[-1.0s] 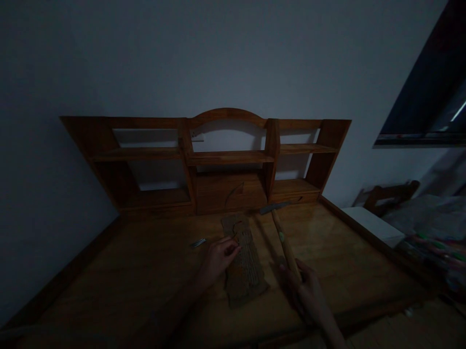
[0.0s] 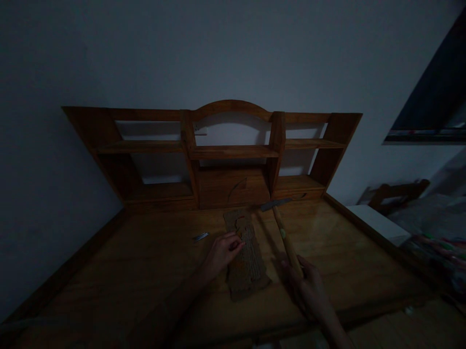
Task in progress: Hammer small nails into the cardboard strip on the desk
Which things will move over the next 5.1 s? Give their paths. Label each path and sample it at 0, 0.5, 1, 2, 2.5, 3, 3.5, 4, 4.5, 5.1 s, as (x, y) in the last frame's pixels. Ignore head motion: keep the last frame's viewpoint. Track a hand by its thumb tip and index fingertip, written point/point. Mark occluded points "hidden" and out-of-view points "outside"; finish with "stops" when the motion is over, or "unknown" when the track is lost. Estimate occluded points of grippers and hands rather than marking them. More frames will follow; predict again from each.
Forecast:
wooden-handled hammer: (284, 237) (292, 233) (286, 246) (279, 256) (280, 252) (281, 250) (279, 254) (279, 254) (279, 253) (287, 244)
left hand: (244, 243)/(240, 250) (242, 244)/(239, 251) (242, 245)/(240, 249) (241, 246)/(240, 249) (242, 246)/(241, 250) (242, 245)/(241, 249) (242, 246)/(241, 249) (242, 246)/(240, 250) (242, 244)/(240, 249) (241, 243)/(238, 240)
right hand: (286, 262)/(286, 266) (294, 269)/(295, 262) (320, 288)/(316, 270) (312, 286)/(310, 269) (312, 284)/(312, 268) (310, 281)/(312, 267) (308, 282)/(309, 269) (306, 282)/(309, 269) (307, 283)/(308, 269) (316, 279)/(319, 269)

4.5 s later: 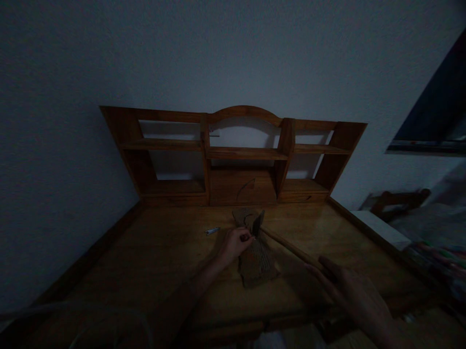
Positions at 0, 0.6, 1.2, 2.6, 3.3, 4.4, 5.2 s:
wooden-handled hammer: (288, 246) (296, 239) (295, 242) stops
left hand: (253, 238)/(251, 242) (253, 236)/(249, 234) (251, 240)/(254, 239) (253, 237)/(253, 242) (253, 237)/(252, 242) (248, 231)/(254, 233) (247, 232)/(252, 236)
right hand: (315, 273)/(315, 261) (323, 270)/(325, 262) (322, 271)/(324, 265) (322, 272)/(323, 266) (325, 274)/(327, 267) stops

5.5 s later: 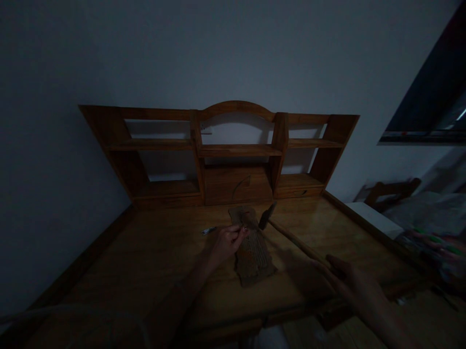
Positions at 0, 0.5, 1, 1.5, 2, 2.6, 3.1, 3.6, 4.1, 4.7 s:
wooden-handled hammer: (293, 240) (293, 240) (292, 241) (292, 239) (288, 239) (286, 242) (284, 249) (284, 249) (285, 246) (300, 234)
left hand: (245, 231)/(251, 237) (245, 231)/(248, 237) (246, 231)/(250, 237) (245, 229)/(243, 233) (244, 235)/(248, 235) (249, 236)/(250, 239) (250, 238)/(250, 240) (249, 238)/(250, 240) (249, 238)/(251, 240) (242, 232)/(251, 226)
right hand: (320, 265)/(322, 264) (321, 267)/(322, 262) (320, 267)/(323, 266) (319, 267)/(321, 261) (316, 268)/(317, 259) (314, 270)/(315, 261) (311, 274)/(312, 267) (309, 274)/(312, 266) (310, 273)/(312, 265) (317, 259)/(310, 267)

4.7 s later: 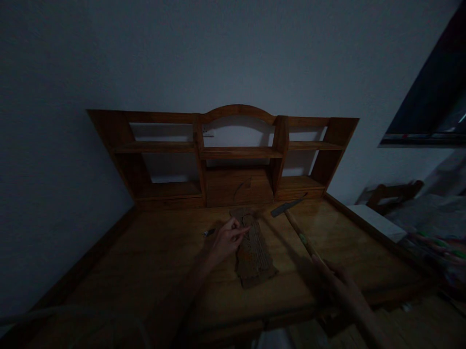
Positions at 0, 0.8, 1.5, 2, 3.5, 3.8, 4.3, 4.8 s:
small metal nail: hidden hidden hidden (206, 219) (249, 238) (250, 236) (251, 238) (250, 240)
left hand: (243, 234)/(252, 228) (246, 233)/(253, 227) (205, 231)/(203, 232) (206, 217)/(204, 220) (250, 239)/(249, 240) (250, 236)/(248, 240) (251, 238)/(248, 243) (251, 240)/(248, 245)

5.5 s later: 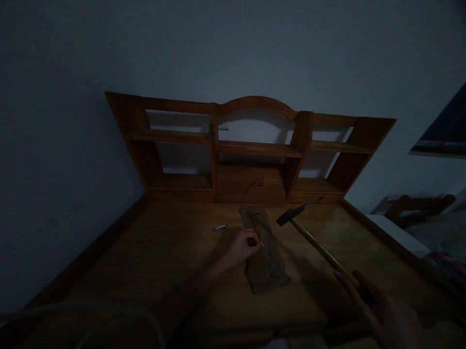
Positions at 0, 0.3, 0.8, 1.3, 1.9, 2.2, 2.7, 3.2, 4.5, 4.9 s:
wooden-handled hammer: (315, 243) (311, 246) (302, 251) (303, 249) (302, 250) (303, 251) (303, 252) (306, 254) (305, 244) (308, 250)

